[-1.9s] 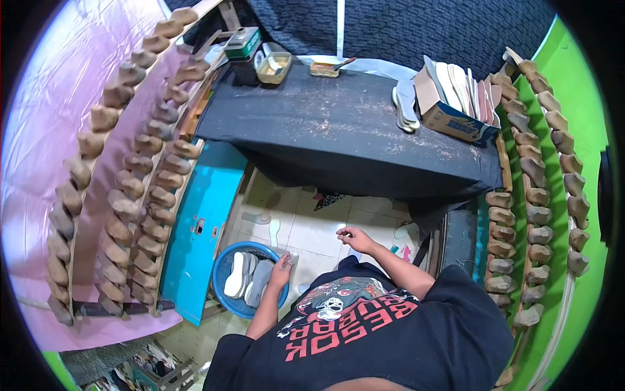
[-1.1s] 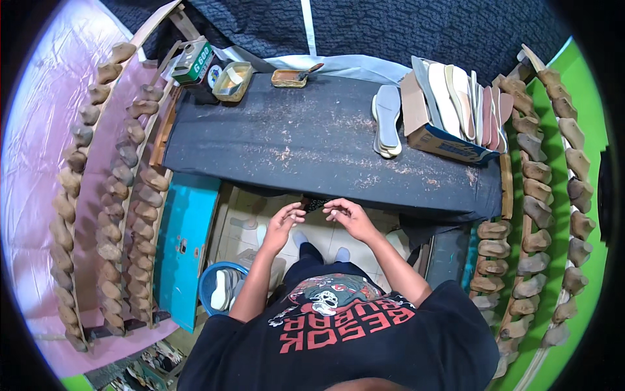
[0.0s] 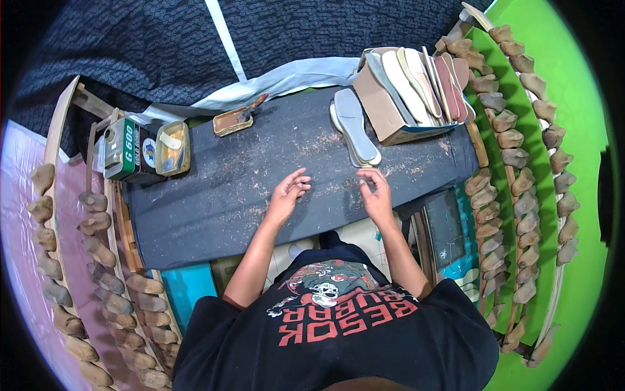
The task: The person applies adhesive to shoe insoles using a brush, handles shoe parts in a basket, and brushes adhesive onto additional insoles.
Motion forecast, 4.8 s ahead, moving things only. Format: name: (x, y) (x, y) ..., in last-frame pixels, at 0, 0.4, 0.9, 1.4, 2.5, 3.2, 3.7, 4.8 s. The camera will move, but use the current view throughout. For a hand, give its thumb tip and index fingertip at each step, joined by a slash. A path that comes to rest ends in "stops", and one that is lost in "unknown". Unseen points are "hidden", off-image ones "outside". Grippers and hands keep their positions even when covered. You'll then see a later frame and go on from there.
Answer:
grey insole with tan underside: (353, 124) (353, 123) (352, 121) (322, 136) (212, 187) (235, 169) (240, 171) (293, 140)
glue brush with red handle: (253, 108) (253, 108) (253, 108) (253, 108) (239, 108) (247, 108) (250, 94) (306, 73)
left hand: (299, 183)/(302, 169) (340, 150)/(334, 135) (342, 145)/(337, 132) (325, 145)/(324, 134) (208, 197)/(222, 183) (226, 179)/(245, 170) (233, 178)/(251, 171) (282, 146)/(294, 130)
right hand: (362, 182)/(360, 173) (360, 163)/(367, 139) (356, 164)/(363, 142) (336, 178)/(331, 167) (240, 103)/(241, 105) (251, 108)/(247, 105) (264, 85)/(258, 92) (311, 65)/(306, 68)

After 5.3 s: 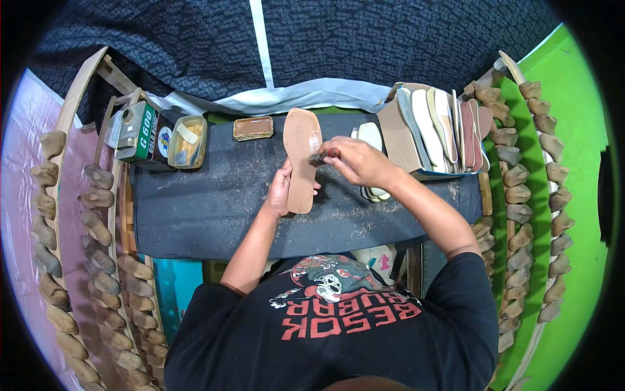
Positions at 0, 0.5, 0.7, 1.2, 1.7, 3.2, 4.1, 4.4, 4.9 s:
grey insole with tan underside: (302, 160) (304, 167) (296, 164) (281, 180) (249, 199) (273, 185) (280, 185) (271, 189) (282, 186)
glue brush with red handle: (323, 157) (319, 138) (314, 165) (285, 123) (257, 125) (262, 173) (255, 149) (259, 190) (270, 162)
left hand: (289, 167)/(303, 152) (291, 174)/(308, 161) (284, 172)/(298, 156) (269, 188)/(281, 172) (237, 205)/(251, 190) (257, 182)/(281, 176) (265, 185)/(287, 178) (255, 187)/(276, 179) (268, 187)/(291, 181)
right hand: (331, 160)/(326, 152) (327, 138)/(323, 129) (322, 170)/(321, 164) (294, 118)/(290, 114) (263, 122)/(263, 117) (276, 172)/(271, 164) (270, 149)/(262, 141) (276, 189)/(271, 183) (281, 166)/(277, 158)

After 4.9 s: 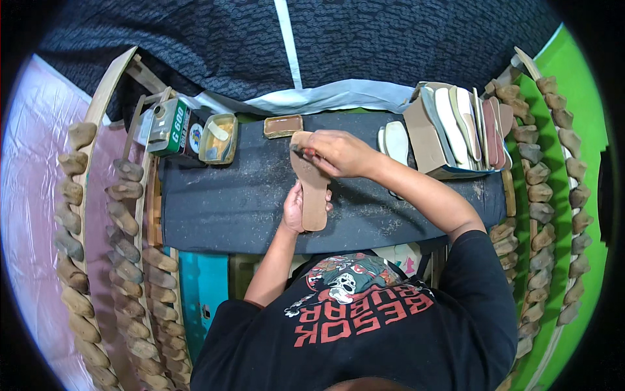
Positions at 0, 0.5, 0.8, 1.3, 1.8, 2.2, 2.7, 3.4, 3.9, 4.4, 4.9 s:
grey insole with tan underside: (311, 181) (321, 178) (317, 180) (313, 179) (319, 181) (310, 182) (304, 181) (299, 180) (297, 182) (295, 187) (300, 177)
glue brush with red handle: (304, 150) (319, 143) (320, 168) (314, 160) (308, 141) (314, 167) (312, 177) (305, 174) (297, 120) (290, 122) (296, 112)
left hand: (298, 182)/(321, 176) (306, 176)/(329, 174) (302, 177)/(323, 172) (299, 180)/(321, 175) (305, 183)/(328, 178) (296, 181)/(318, 176) (288, 178)/(313, 174) (284, 176)/(307, 172) (282, 182)/(303, 175) (281, 188)/(302, 181) (285, 177)/(308, 173)
right hand: (312, 159)/(308, 151) (327, 153)/(324, 142) (327, 176)/(320, 167) (323, 167)/(318, 158) (317, 150)/(314, 143) (322, 168)/(318, 162) (324, 182)/(318, 176) (317, 180)/(311, 173) (302, 122)/(297, 113) (291, 123)/(291, 120) (300, 111)/(298, 106)

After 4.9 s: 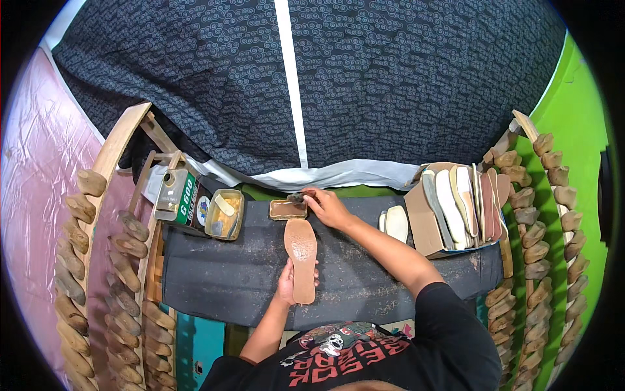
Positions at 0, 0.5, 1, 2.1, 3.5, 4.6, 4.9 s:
grey insole with tan underside: (303, 260) (315, 238) (331, 234) (325, 243) (303, 252) (287, 234) (306, 220)
glue brush with red handle: (302, 197) (332, 204) (353, 209) (346, 230) (311, 258) (309, 217) (318, 222)
left hand: (288, 259)/(310, 256) (300, 238)/(323, 234) (314, 231)/(340, 233) (309, 243)/(332, 239) (288, 252)/(309, 247) (274, 233)/(292, 223) (292, 217)/(314, 208)
right hand: (306, 198)/(304, 192) (339, 208)/(337, 200) (360, 215)/(358, 207) (357, 236)/(348, 227) (323, 264)/(316, 256) (321, 214)/(317, 207) (325, 222)/(322, 211)

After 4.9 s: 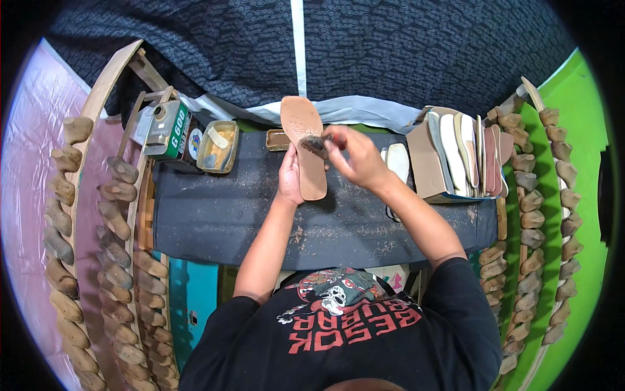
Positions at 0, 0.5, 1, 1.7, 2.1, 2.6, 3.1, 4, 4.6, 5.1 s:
grey insole with tan underside: (306, 148) (327, 153) (321, 157) (320, 163) (311, 150) (321, 153) (330, 151) (314, 149) (305, 155) (297, 161)
glue brush with red handle: (321, 145) (350, 147) (341, 176) (349, 174) (338, 191) (341, 192) (351, 170) (344, 176) (331, 177) (325, 176)
left hand: (291, 143)/(315, 135) (311, 148)/(332, 141) (306, 153)/(335, 148) (301, 158)/(328, 149) (290, 145)/(318, 136) (306, 147)/(335, 141) (315, 147)/(341, 140) (298, 146)/(320, 136) (289, 152)/(311, 142) (281, 160)/(301, 149)
right hand: (329, 144)/(327, 133) (354, 154)/(355, 144) (345, 178)/(348, 168) (360, 171)/(358, 167) (347, 188)/(347, 183) (350, 188)/(351, 183) (360, 166)/(361, 161) (352, 170)/(352, 167) (340, 167)/(340, 165) (332, 170)/(332, 166)

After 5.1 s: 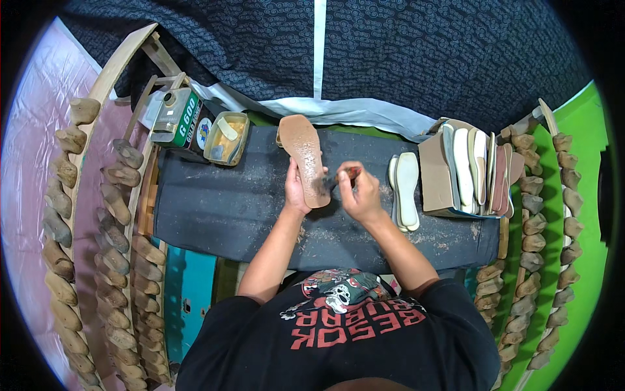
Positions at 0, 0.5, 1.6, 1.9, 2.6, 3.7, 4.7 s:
grey insole with tan underside: (307, 160) (289, 189) (301, 194) (331, 206) (316, 213) (260, 321) (271, 360)
glue brush with red handle: (334, 180) (331, 130) (313, 144) stops
left hand: (290, 158)/(311, 149) (274, 187)/(294, 179) (287, 189)/(309, 190) (317, 201)/(334, 201) (298, 222)/(293, 206) (243, 339)/(232, 325) (275, 373)/(263, 369)
right hand: (342, 174)/(342, 170) (338, 137)/(339, 128) (344, 195)/(348, 182) (359, 223)/(346, 217) (337, 242)/(324, 229) (292, 319)/(273, 303) (280, 351)/(265, 345)

